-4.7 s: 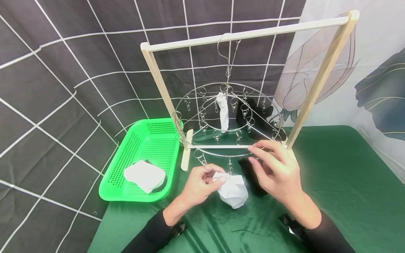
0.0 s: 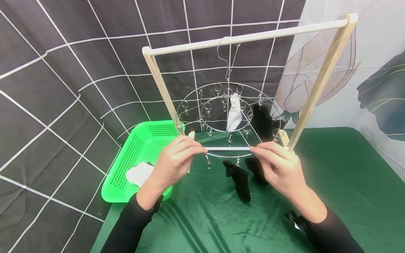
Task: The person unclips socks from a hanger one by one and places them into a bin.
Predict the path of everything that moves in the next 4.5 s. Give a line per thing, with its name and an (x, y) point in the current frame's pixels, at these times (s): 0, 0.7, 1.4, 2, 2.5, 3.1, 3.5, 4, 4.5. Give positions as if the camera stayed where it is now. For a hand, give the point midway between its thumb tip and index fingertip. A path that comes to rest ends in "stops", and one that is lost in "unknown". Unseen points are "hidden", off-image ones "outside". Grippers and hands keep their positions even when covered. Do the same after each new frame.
black sock: (239, 180) (239, 180) (235, 185) (236, 189) (234, 190) (183, 179) (148, 168) (147, 177) (147, 177)
left hand: (203, 151) (229, 183) (233, 174) (233, 176) (233, 179) (175, 166) (133, 159) (137, 154) (220, 154)
right hand: (258, 152) (254, 153) (252, 154) (233, 169) (234, 169) (237, 169) (237, 169) (235, 168) (231, 169)

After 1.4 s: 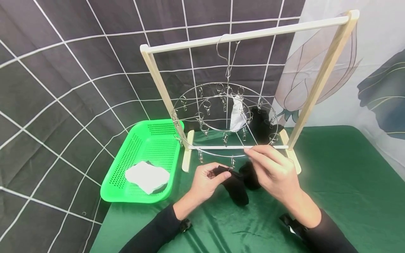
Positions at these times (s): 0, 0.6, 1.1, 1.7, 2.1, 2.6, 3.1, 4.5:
black sock: (234, 186) (235, 190) (234, 191) (181, 180) (146, 168) (143, 179) stops
left hand: (232, 173) (232, 175) (232, 179) (174, 165) (132, 158) (136, 154) (219, 154) (209, 152)
right hand: (252, 154) (232, 168) (234, 169) (236, 169) (236, 168) (235, 168) (231, 169) (264, 149)

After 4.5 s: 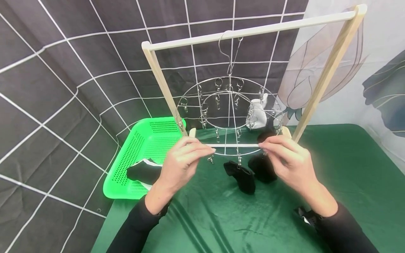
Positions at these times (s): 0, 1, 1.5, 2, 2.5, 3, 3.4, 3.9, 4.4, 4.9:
black sock: (242, 176) (231, 176) (231, 186) (234, 189) (235, 190) (234, 195) (186, 174) (154, 165) (153, 170) (150, 173)
left hand: (211, 151) (226, 171) (229, 178) (232, 180) (234, 182) (233, 188) (181, 161) (145, 162) (140, 160) (167, 149)
right hand: (266, 147) (258, 154) (256, 154) (237, 168) (231, 166) stops

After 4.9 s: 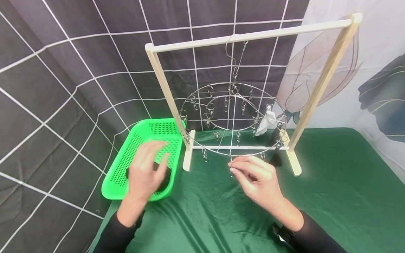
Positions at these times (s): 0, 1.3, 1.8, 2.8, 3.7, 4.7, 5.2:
black sock: (275, 159) (275, 159) (275, 159) (275, 159) (231, 187) (233, 190) (235, 191)
left hand: (168, 149) (209, 150) (203, 147) (221, 179) (230, 179) (231, 180) (232, 182)
right hand: (233, 169) (255, 158) (266, 150) (256, 155) (256, 156) (236, 168) (235, 169)

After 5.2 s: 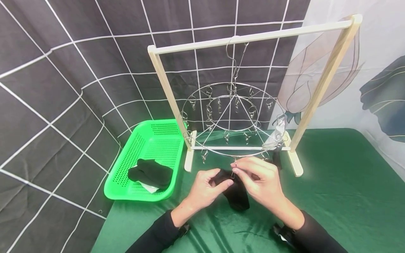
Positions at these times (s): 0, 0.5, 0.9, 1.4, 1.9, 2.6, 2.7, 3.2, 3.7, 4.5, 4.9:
black sock: (235, 191) (228, 193) (192, 176) (156, 163) (152, 170) stops
left hand: (233, 182) (226, 184) (187, 165) (145, 157) (139, 161) (167, 145) (187, 149) (227, 158) (221, 156) (208, 151) (206, 150)
right hand: (236, 169) (238, 168) (238, 169) (237, 169) (237, 170) (236, 170) (236, 170) (234, 171) (243, 170) (267, 152) (262, 157)

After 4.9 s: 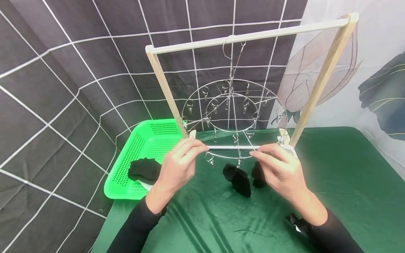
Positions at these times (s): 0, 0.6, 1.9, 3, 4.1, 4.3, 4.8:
black sock: (239, 179) (239, 179) (231, 189) (222, 191) (152, 171) (147, 171) (147, 171)
left hand: (204, 150) (223, 181) (231, 178) (222, 180) (135, 160) (133, 156) (202, 158)
right hand: (260, 156) (253, 158) (250, 161) (234, 170) (235, 170) (235, 169) (232, 170)

